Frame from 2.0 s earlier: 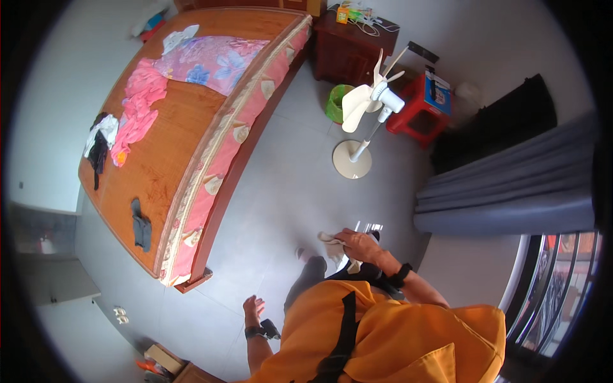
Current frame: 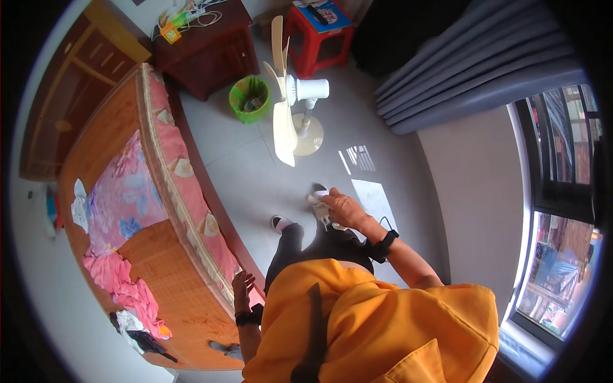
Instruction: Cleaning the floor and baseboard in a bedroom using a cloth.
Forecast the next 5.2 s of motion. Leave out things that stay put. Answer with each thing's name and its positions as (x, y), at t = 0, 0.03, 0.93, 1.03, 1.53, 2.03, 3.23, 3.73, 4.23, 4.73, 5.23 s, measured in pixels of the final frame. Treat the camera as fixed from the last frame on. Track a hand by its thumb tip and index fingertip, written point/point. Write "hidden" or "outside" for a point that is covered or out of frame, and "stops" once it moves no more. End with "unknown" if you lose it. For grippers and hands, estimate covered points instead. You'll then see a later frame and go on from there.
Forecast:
white cloth: (321, 209) (320, 209) (334, 216) (337, 210) (343, 202) (293, 201) (311, 215) (289, 205) (257, 198) stops
white five-blade pedestal fan: (299, 96) (299, 96) (299, 96) (299, 96) (297, 94) (297, 91) (306, 91) (353, 89) (372, 88) (369, 87) (362, 86)
left hand: (242, 271)/(245, 270) (241, 271)/(245, 270) (222, 195)/(226, 195) (229, 178)/(233, 178) (274, 103)/(283, 107) (283, 126)/(288, 130) (282, 89)/(296, 91) (366, 76)/(375, 75) (391, 74)/(398, 75) (391, 72)/(396, 73) (384, 71)/(388, 71)
right hand: (332, 208)/(321, 200) (330, 209)/(320, 201) (345, 221)/(340, 212) (348, 213)/(342, 205) (355, 207)/(351, 198) (302, 216)/(302, 204) (312, 231)/(318, 220) (281, 219)/(292, 213) (247, 209)/(259, 208) stops

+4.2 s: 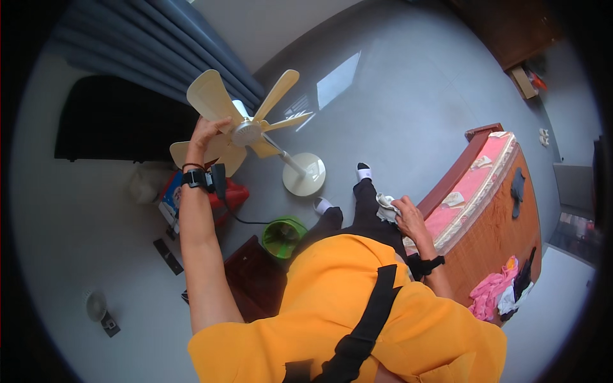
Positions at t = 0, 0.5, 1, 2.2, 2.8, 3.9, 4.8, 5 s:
white cloth: (386, 208) (385, 212) (383, 210) (388, 221) (422, 207) (468, 185) (501, 132) (517, 109)
white five-blade pedestal fan: (250, 132) (250, 135) (251, 141) (286, 169) (290, 194) (354, 165) hidden hidden
left hand: (231, 118)/(227, 111) (229, 119)/(226, 114) (231, 126)/(227, 122) (274, 177)/(266, 166) (295, 211)/(286, 199) (415, 131)/(410, 121) (454, 62)/(449, 63) (435, 46)/(428, 50)
right hand: (398, 214)/(394, 204) (397, 218)/(393, 209) (397, 216)/(392, 207) (400, 228)/(396, 218) (432, 213)/(427, 205) (474, 192)/(472, 182) (505, 138)/(505, 135) (520, 116)/(520, 112)

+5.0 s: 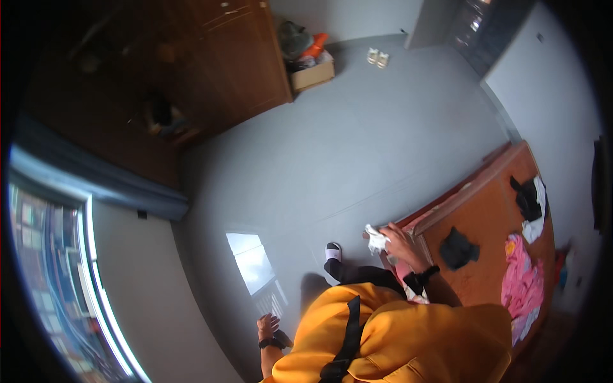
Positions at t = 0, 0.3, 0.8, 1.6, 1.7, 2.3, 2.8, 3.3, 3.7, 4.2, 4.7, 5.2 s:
white cloth: (375, 239) (360, 212) (371, 251) (411, 159) (410, 156) (429, 119) (456, 91) (447, 66) (452, 70) (452, 52) (450, 60) (447, 54)
left hand: (269, 313)/(271, 313) (256, 289)/(259, 290) (228, 176)/(229, 180) (311, 96)/(309, 101) (311, 95)/(309, 101) (371, 45)/(370, 49) (373, 53)/(372, 58) (381, 36)/(381, 40) (386, 30)/(385, 34) (398, 29)/(398, 32) (398, 33)/(398, 37) (401, 37)/(400, 42)
right hand: (387, 240)/(382, 233) (371, 215)/(367, 207) (372, 244)/(371, 238) (413, 155)/(414, 155) (411, 153)/(411, 150) (427, 116)/(428, 118) (457, 88)/(456, 89) (448, 65)/(447, 65) (452, 68)/(451, 71) (452, 51)/(451, 51) (450, 60)/(449, 60) (447, 52)/(445, 52)

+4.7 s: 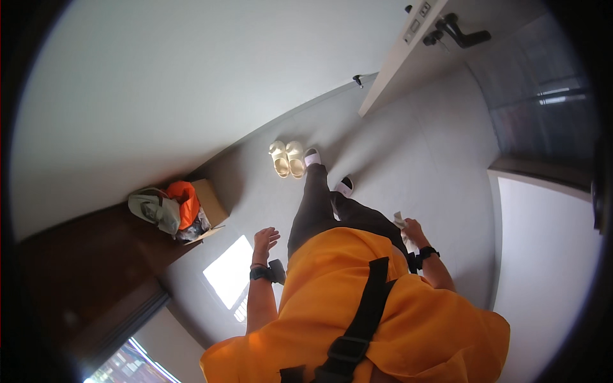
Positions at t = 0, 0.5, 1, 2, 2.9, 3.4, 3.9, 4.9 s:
white cloth: (401, 228) (405, 209) (403, 229) (390, 214) (362, 239) (429, 242) (443, 229) (449, 164)
gray door with black handle: (436, 48) (436, 48) (436, 48) (436, 48) (436, 48) (448, 36) (468, 52) (516, 101)
left hand: (272, 228)/(274, 228) (276, 239)/(278, 238) (273, 212)/(276, 212) (258, 182)/(262, 184) (360, 86)/(357, 72) (435, 66)/(418, 47) (444, 82)/(430, 66) (433, 162)/(432, 143)
right hand: (401, 230)/(402, 222) (406, 207)/(408, 196) (398, 226)/(404, 223) (391, 216)/(392, 208) (356, 245)/(359, 244) (426, 251)/(432, 242) (446, 233)/(449, 221) (455, 161)/(481, 147)

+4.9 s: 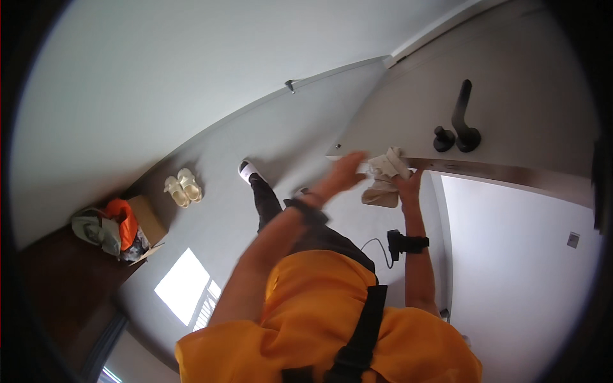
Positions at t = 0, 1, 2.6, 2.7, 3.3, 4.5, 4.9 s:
white cloth: (385, 176) (382, 177) (413, 169) (413, 166) (407, 154) (410, 166) (409, 198)
gray door with black handle: (469, 110) (485, 117) (400, 100) (400, 100) (395, 96) (391, 113) (423, 105)
left hand: (365, 176)/(365, 155) (237, 243)/(237, 243) (246, 293)/(248, 292) (246, 294)/(248, 292) (255, 300)/(258, 298) (254, 295)/(257, 293) (239, 255)/(241, 255)
right hand: (392, 174)/(423, 157) (391, 173)/(415, 163) (420, 168)/(447, 138) (419, 165)/(446, 134) (410, 144)/(425, 108) (418, 157)/(437, 126) (414, 189)/(438, 168)

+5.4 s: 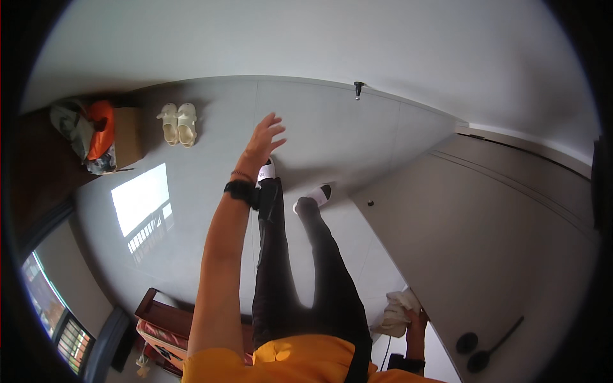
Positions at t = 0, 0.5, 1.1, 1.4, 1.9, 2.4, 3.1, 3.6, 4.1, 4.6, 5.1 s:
white cloth: (397, 312) hidden hidden hidden (395, 307) (386, 303) (389, 299) (384, 282) (393, 261) (386, 266) (395, 283)
gray door with black handle: (479, 254) hidden hidden hidden (452, 209) (470, 221) (521, 262) (525, 314) (527, 314) (505, 294) (511, 293)
left hand: (281, 126)/(278, 116) (312, 67)/(300, 65) unknown

